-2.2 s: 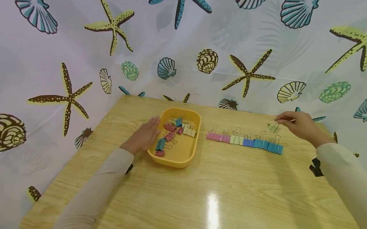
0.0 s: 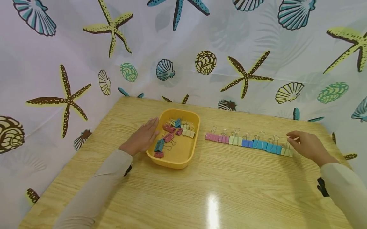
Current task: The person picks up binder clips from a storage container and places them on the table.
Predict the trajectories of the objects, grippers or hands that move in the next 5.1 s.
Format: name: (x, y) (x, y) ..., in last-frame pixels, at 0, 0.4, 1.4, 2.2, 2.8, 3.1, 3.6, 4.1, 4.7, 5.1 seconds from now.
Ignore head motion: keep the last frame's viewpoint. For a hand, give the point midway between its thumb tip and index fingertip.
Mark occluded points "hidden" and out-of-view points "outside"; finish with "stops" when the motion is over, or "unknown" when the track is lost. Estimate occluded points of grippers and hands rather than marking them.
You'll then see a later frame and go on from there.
large yellow binder clip: (189, 133) (189, 133) (189, 133) (189, 133) (189, 133) (187, 135) (186, 136) (185, 132) (239, 124) (293, 141)
right hand: (280, 136) (252, 124) (190, 112) (187, 121) (191, 126) (190, 126) (189, 127) (189, 123) (242, 118) (292, 132)

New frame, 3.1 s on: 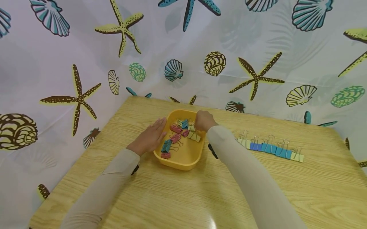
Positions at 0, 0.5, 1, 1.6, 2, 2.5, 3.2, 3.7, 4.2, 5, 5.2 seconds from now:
large yellow binder clip: (194, 136) (193, 137) (193, 133) (249, 127) (305, 145) (321, 162) (313, 160) stops
right hand: (197, 128) (196, 128) (197, 124) (252, 120) (304, 136) (317, 151) (309, 147) (307, 146) (307, 147) (300, 138) (285, 133)

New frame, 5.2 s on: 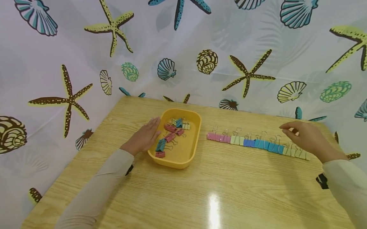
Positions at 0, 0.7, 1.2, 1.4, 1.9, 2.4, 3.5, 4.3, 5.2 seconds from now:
blue binder clip: (161, 145) (161, 145) (161, 145) (161, 145) (161, 145) (161, 147) (166, 147) (168, 144) (200, 132)
right hand: (276, 129) (203, 121) (172, 133) (169, 140) (169, 142) (166, 141) (169, 140) (170, 137) (201, 125)

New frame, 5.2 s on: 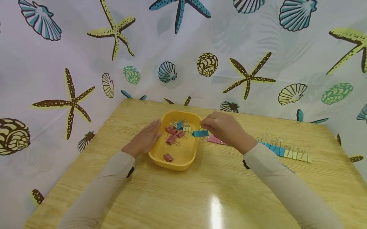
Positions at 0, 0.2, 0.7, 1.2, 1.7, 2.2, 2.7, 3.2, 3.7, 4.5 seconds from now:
blue binder clip: (200, 134) (211, 138) (213, 152) (212, 156) stops
right hand: (201, 127) (211, 131) (213, 141) (211, 144) (211, 145) (211, 146) (212, 145) (213, 145) (217, 139) (189, 134)

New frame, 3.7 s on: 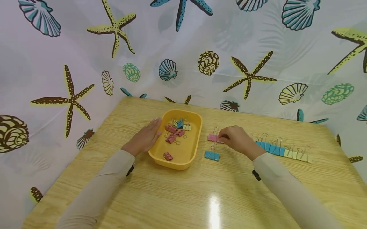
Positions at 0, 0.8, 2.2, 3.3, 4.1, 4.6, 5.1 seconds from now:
small pink binder clip: (168, 156) (168, 156) (168, 156) (170, 158) (172, 153) (173, 142) (202, 134)
right hand: (218, 138) (189, 133) (168, 152) (169, 152) (174, 150) (175, 143) (203, 133)

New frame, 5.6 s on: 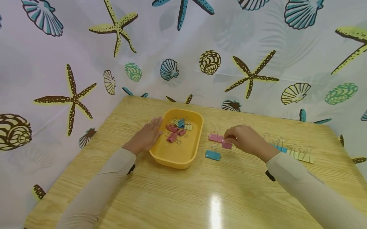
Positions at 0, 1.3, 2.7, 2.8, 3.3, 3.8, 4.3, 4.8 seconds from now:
small pink binder clip: (227, 145) (224, 159) (223, 159) (223, 159) hidden hidden hidden hidden
right hand: (224, 140) (222, 151) (190, 129) (187, 128) (174, 133) (176, 136) (176, 137) (173, 136)

